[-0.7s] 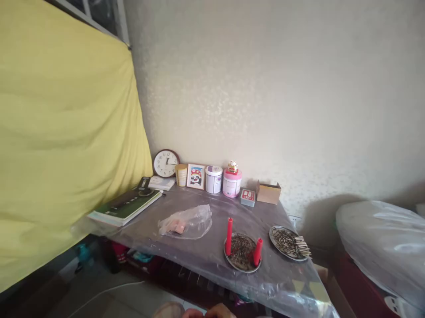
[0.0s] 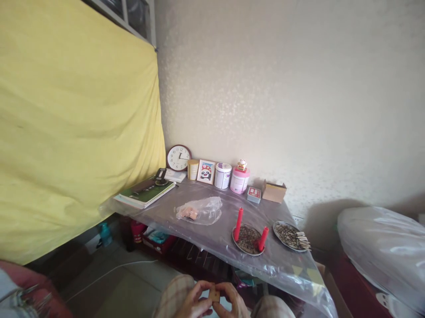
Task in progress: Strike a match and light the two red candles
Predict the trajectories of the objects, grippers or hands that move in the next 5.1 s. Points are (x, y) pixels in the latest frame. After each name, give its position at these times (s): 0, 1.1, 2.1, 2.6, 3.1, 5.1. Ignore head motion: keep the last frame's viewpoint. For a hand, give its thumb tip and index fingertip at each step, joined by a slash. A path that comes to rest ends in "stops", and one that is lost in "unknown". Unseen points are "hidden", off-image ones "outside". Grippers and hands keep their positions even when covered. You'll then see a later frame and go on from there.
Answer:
small tan matchbox: (214, 296) (218, 284) (220, 279) (209, 279) (213, 293) (218, 315)
right hand: (215, 302)/(213, 294) (219, 299)/(219, 275) (221, 294)/(224, 268) (224, 296)/(223, 270) (229, 278)/(226, 279) (231, 291)/(228, 307)

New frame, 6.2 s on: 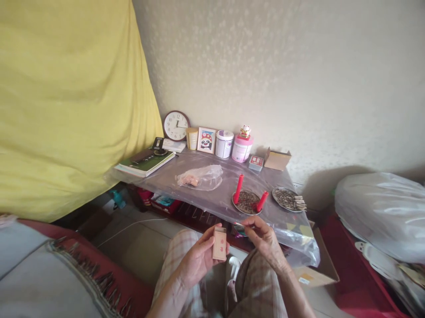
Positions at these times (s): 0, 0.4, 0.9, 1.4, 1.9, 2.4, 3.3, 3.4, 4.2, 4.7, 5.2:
small tan matchbox: (220, 244) (218, 235) (219, 232) (221, 234) (223, 233) (219, 232) (221, 236) (221, 236) (223, 235) stops
wooden matchstick: (239, 224) (232, 233) (223, 242) (226, 238) (229, 235) (236, 230) (231, 237) (231, 237) (231, 233) stops
left hand: (216, 236)/(220, 226) (212, 229)/(215, 219) (213, 226)/(217, 217) (215, 225)/(219, 224) (218, 232)/(219, 225) (216, 235)/(215, 225) (220, 238)/(218, 231) (221, 239)/(219, 232) (221, 238)/(223, 229) stops
right hand: (245, 226)/(243, 226) (237, 235)/(238, 238) (229, 246)/(227, 248) (231, 243)/(230, 245) (235, 241)/(233, 243) (240, 236)/(239, 240) (240, 243)/(235, 246) (239, 242)/(234, 246) (235, 238)/(231, 234) stops

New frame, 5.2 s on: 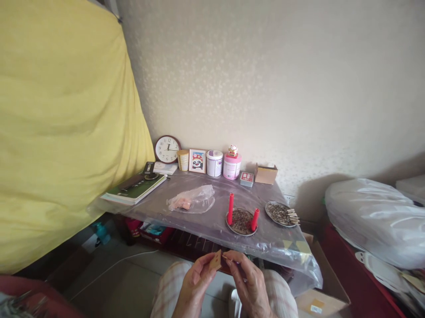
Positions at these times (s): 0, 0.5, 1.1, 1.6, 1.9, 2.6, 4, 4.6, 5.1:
small tan matchbox: (216, 261) (216, 262) (217, 262) (217, 262) (217, 254) (218, 253) (216, 252) (216, 253) (212, 258)
wooden matchstick: (224, 257) (224, 257) (224, 258) (226, 257) (228, 249) (236, 238) (231, 252) (237, 235) (240, 231)
left hand: (214, 265)/(217, 255) (215, 265)/(217, 258) (215, 269)/(217, 258) (215, 265)/(219, 257) (210, 255)/(214, 250) (211, 254)/(215, 250) (214, 254)/(215, 250) (212, 256)/(214, 253) (207, 260)/(208, 258)
right hand: (230, 262)/(225, 259) (230, 263)/(225, 260) (231, 262)/(226, 260) (232, 261)/(227, 259) (237, 254)/(231, 251) (240, 240)/(236, 240) (242, 256)/(236, 253) (246, 239)/(244, 239) unknown

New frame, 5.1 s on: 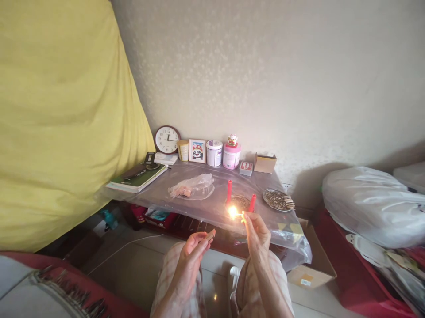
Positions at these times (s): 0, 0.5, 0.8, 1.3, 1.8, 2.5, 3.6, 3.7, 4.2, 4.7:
small tan matchbox: (211, 235) (210, 236) (210, 237) (210, 238) (206, 243) (199, 247) stops
wooden matchstick: (237, 213) (240, 210) (240, 209) (240, 203) (240, 197) (238, 185) (235, 181) (235, 181) (236, 181) (249, 182)
left hand: (206, 236)/(207, 235) (206, 237)/(208, 237) (205, 238)/(207, 237) (206, 239)/(209, 240) (199, 244)/(204, 242) (190, 250)/(196, 247) stops

